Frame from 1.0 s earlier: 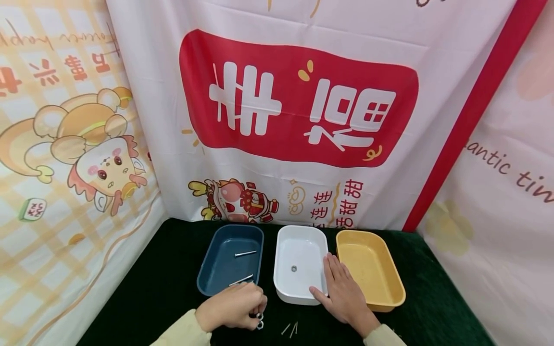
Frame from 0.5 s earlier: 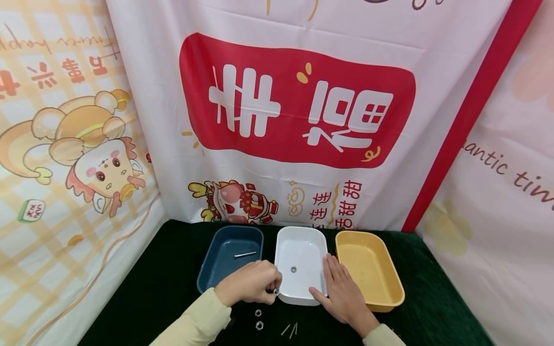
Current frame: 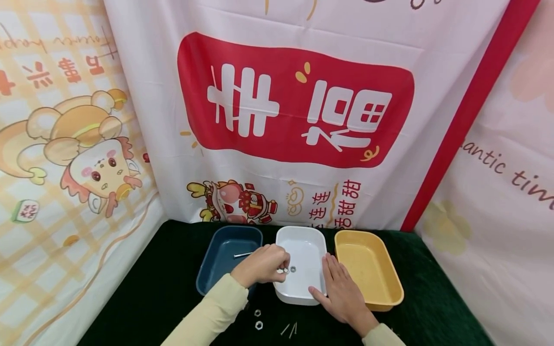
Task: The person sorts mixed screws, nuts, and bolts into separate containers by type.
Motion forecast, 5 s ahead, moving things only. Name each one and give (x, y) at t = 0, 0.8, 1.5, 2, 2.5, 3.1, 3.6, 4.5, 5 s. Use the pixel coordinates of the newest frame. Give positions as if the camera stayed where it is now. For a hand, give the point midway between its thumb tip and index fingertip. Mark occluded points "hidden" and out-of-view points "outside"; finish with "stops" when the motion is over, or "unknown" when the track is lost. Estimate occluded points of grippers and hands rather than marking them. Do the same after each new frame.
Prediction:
small silver hex nut: (285, 271) (306, 260) stops
small silver hex nut: (257, 312) (257, 312) (257, 312) (257, 312) (257, 312) (257, 312) (258, 312) (262, 309) (265, 297)
left hand: (280, 273) (300, 253) (285, 258) (274, 279) (262, 303) (257, 311) (252, 312) (257, 315) (263, 303)

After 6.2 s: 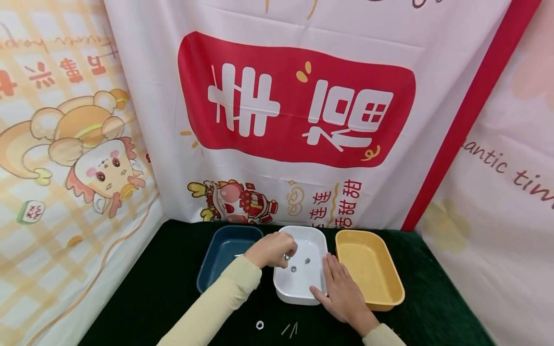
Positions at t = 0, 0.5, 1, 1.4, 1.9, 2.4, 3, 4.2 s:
small silver hex nut: (287, 257) (296, 246) stops
larger silver hex nut: (260, 325) (260, 325) (260, 325) (260, 325) (260, 325) (260, 325) (258, 326) (273, 311)
left hand: (284, 260) (286, 246) (281, 267) (276, 292) (260, 321) (258, 327) (257, 329) (271, 315)

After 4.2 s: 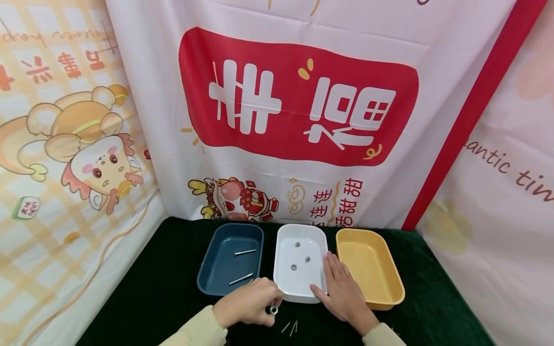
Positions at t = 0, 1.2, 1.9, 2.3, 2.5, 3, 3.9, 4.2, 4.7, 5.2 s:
larger silver hex nut: (274, 309) (300, 266) (306, 280) stops
left hand: (271, 313) (298, 269) (301, 265) (298, 266) (296, 269) (287, 298) (282, 329) (281, 332) (280, 328) (278, 328)

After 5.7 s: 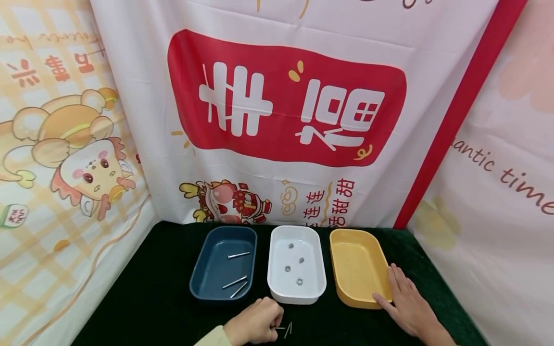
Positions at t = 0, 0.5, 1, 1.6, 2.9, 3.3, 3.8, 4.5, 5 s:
thin brass screw: (279, 328) (278, 329) (284, 326) (293, 300) (343, 271) (348, 277) (359, 288) stops
left hand: (271, 331) (270, 332) (275, 327) (285, 301) (334, 271) (341, 276) (340, 265) (314, 282) (293, 304)

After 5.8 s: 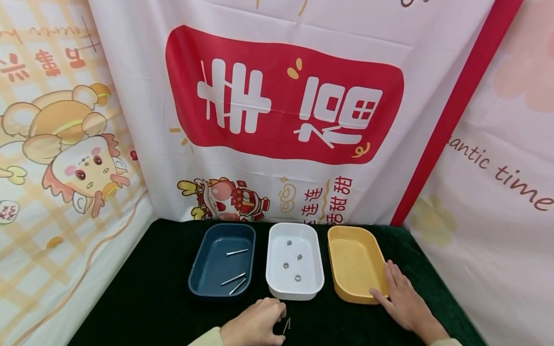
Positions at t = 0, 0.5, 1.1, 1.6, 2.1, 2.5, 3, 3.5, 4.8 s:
thin metal screw: (286, 328) (286, 328) (286, 328) (289, 324) (286, 321) (287, 322) (301, 315) (323, 299) (348, 270)
left hand: (282, 328) (282, 335) (279, 335) (274, 333) (272, 327) (275, 324) (289, 316) (310, 299) (339, 272)

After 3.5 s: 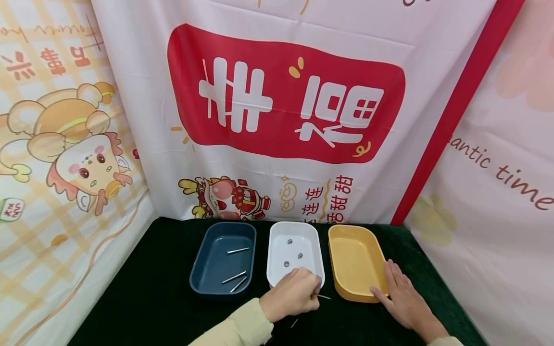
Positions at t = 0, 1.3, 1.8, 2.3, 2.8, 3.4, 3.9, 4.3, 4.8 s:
thin metal screw: (324, 297) (349, 268) (357, 286) stops
left hand: (310, 298) (340, 270) (330, 267) (311, 280) (296, 304) (288, 321) stops

